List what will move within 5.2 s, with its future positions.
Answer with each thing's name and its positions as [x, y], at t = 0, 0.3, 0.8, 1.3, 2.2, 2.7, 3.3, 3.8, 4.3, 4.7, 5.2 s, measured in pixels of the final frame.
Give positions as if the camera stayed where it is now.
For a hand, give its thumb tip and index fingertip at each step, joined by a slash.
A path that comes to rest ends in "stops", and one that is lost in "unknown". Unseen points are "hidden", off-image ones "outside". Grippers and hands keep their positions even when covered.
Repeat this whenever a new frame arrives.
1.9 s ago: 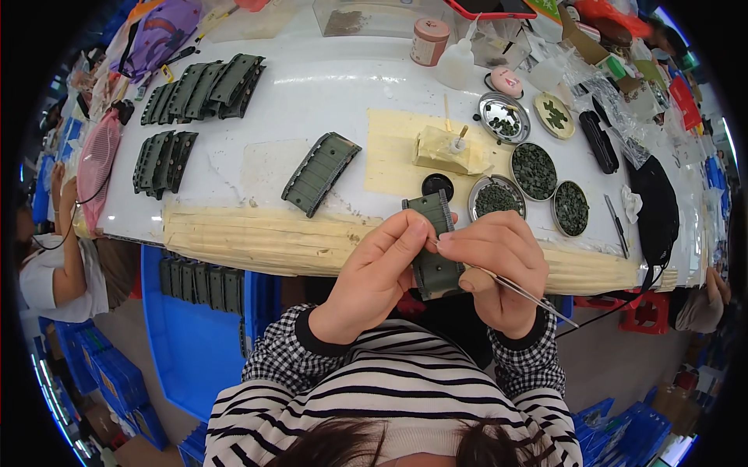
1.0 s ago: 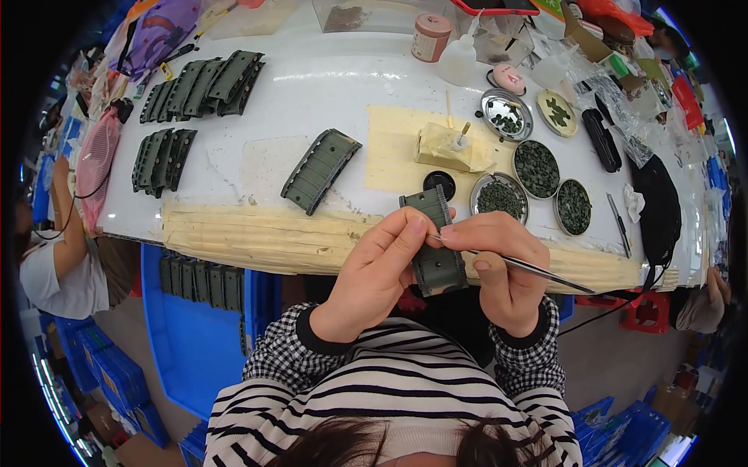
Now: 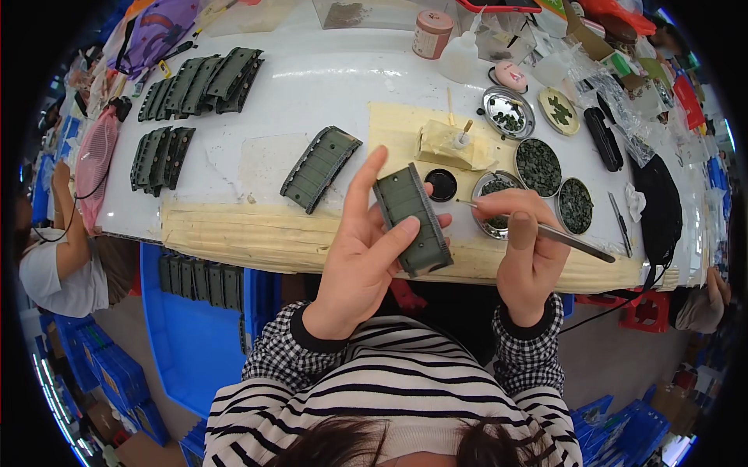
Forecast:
green camouflage model tank hull: [413, 221] [367, 209] [351, 213] [370, 209] [371, 209] [369, 210] [370, 210] [376, 210] [377, 207] [399, 188] [407, 184]
metal tweezers: [540, 230] [512, 201] [515, 202] [511, 270] [510, 269] [505, 266] [500, 267] [505, 289] [524, 283] [537, 282] [535, 288]
left hand: [406, 212]/[403, 165] [378, 219]/[361, 160] [353, 208]/[348, 165] [354, 200]/[367, 167] [361, 202]/[366, 169] [362, 204]/[362, 172] [365, 204]/[365, 173] [365, 205]/[368, 169] [353, 195]/[370, 160] [323, 165]/[407, 151] [340, 162]/[421, 162]
right hand: [499, 210]/[481, 205] [471, 188]/[468, 187] [472, 190]/[469, 186] [454, 263]/[440, 247] [449, 260]/[440, 246] [450, 255]/[438, 246] [444, 259]/[435, 244] [436, 280]/[434, 254] [490, 295]/[463, 246] [546, 293]/[486, 245] [518, 294]/[487, 248]

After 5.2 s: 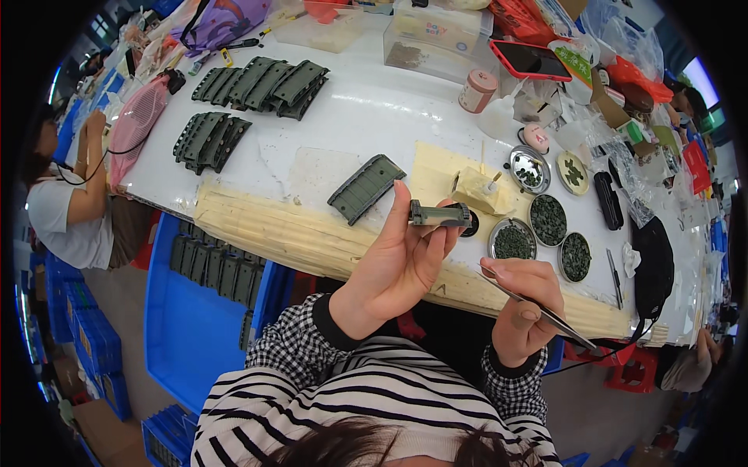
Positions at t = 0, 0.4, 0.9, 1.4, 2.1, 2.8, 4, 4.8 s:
green camouflage model tank hull: [439, 216] [436, 230] [427, 246] [429, 253] [421, 230] [434, 240] [448, 278] [443, 250]
metal tweezers: [536, 306] [515, 330] [488, 342] [487, 352] [499, 315] [504, 331] [564, 237] [558, 231]
left hand: [389, 186]/[453, 200] [390, 195]/[448, 221] [381, 216]/[444, 236] [384, 220]/[442, 236] [373, 201]/[415, 207] [384, 218]/[424, 210] [445, 296]/[463, 252] [442, 271]/[451, 232]
right hand: [523, 308]/[501, 272] [464, 330]/[483, 283] [436, 340]/[457, 288] [440, 333]/[456, 298] [451, 297]/[469, 263] [472, 301]/[481, 276] [562, 222]/[564, 216] [551, 223]/[560, 222]

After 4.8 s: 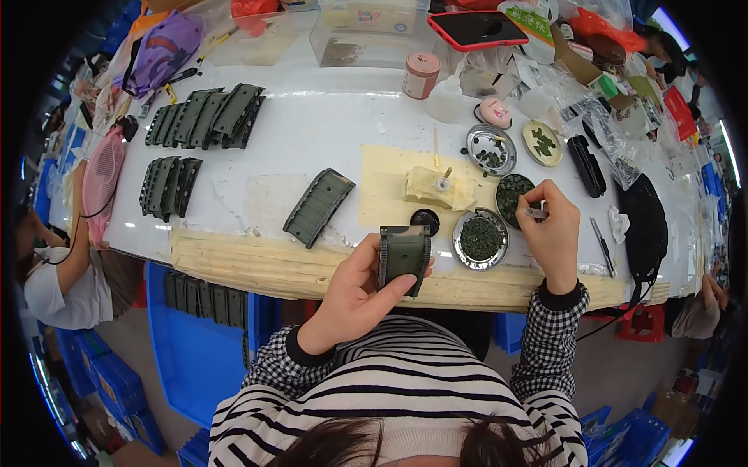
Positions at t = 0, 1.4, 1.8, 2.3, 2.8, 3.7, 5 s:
metal tweezers: [533, 211] [537, 220] [562, 294] [479, 307] [474, 309] [478, 303] [478, 293]
left hand: [406, 279]/[410, 237] [406, 285]/[412, 239] [421, 280]/[416, 226] [428, 281]/[417, 234] [427, 274]/[417, 232] [420, 273]/[412, 232] [414, 278]/[414, 232]
right hand: [524, 203]/[533, 202] [531, 205]/[530, 190] [586, 284]/[533, 241] [439, 303]/[450, 264] [436, 295]/[445, 262] [436, 284]/[438, 258] [435, 279]/[436, 250]

